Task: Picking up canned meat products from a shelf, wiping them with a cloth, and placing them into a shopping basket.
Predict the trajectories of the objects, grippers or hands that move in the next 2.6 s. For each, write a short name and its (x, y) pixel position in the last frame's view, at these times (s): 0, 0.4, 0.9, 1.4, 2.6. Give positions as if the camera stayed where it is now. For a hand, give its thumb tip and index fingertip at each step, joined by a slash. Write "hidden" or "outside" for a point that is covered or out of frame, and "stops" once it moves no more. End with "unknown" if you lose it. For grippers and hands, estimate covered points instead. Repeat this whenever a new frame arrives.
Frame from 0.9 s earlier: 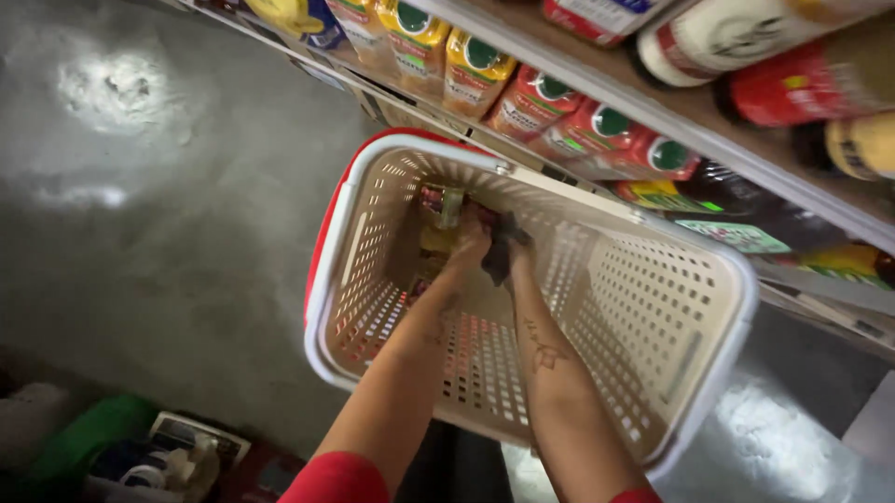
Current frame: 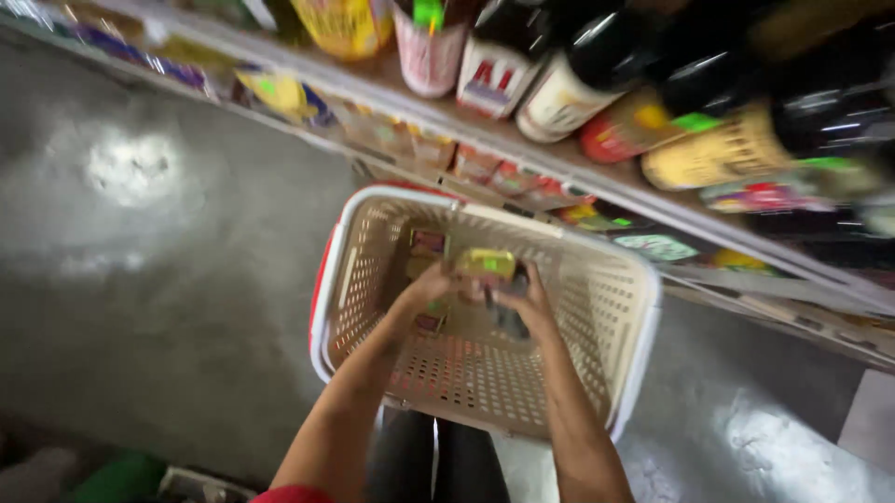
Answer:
gold-lidded rectangular meat can: (484, 270) (559, 313) (760, 406) (673, 289) (727, 318)
gray cloth: (510, 307) (697, 359) outside outside outside
left hand: (467, 275)/(465, 249) (557, 366)/(555, 285) (713, 419)/(762, 345) (688, 353)/(648, 245) (744, 348)/(658, 209)
right hand: (486, 294)/(512, 264) (695, 325)/(737, 307) outside (738, 470)/outside outside

